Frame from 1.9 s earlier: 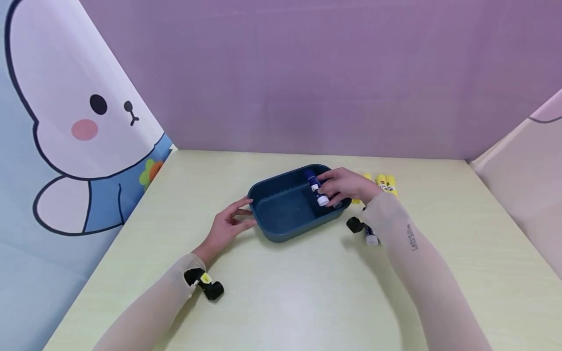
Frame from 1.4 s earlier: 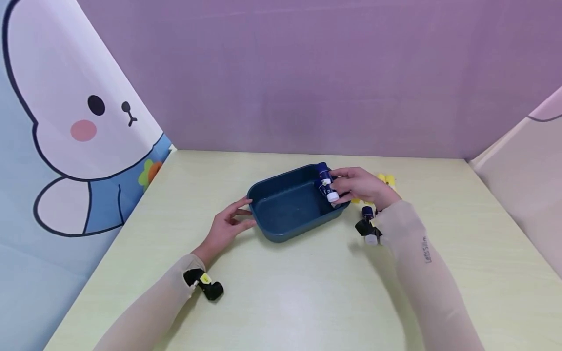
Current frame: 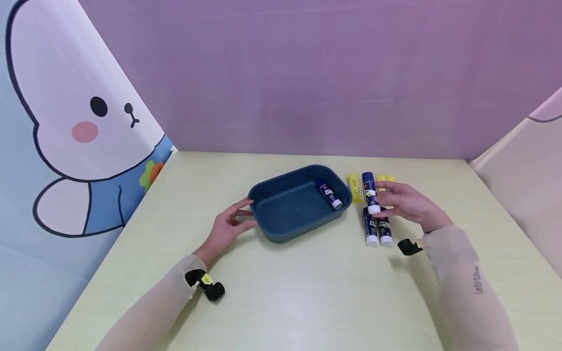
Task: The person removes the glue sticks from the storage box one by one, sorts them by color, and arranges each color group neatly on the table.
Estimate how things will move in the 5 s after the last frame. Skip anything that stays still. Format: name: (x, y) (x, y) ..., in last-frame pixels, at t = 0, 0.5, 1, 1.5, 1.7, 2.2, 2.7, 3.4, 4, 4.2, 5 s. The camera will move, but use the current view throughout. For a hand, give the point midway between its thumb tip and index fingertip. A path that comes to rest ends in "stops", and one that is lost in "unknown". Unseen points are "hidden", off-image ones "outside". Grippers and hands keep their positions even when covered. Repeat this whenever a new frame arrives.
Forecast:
dark blue glue stick: (371, 193) (383, 197) (396, 206) (400, 220) (399, 223) stops
right hand: (374, 193) (385, 196) (400, 206) (400, 219) (401, 221) (399, 225) (400, 225) (401, 222) (395, 201) (389, 195) (358, 178)

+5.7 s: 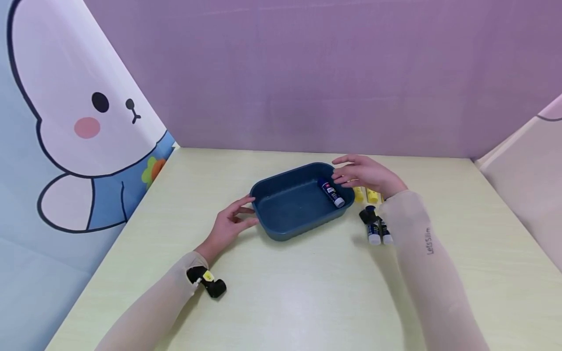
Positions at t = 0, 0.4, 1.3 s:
dark blue glue stick: (332, 193) (332, 193) (321, 200)
right hand: (334, 166) (314, 174) (296, 181)

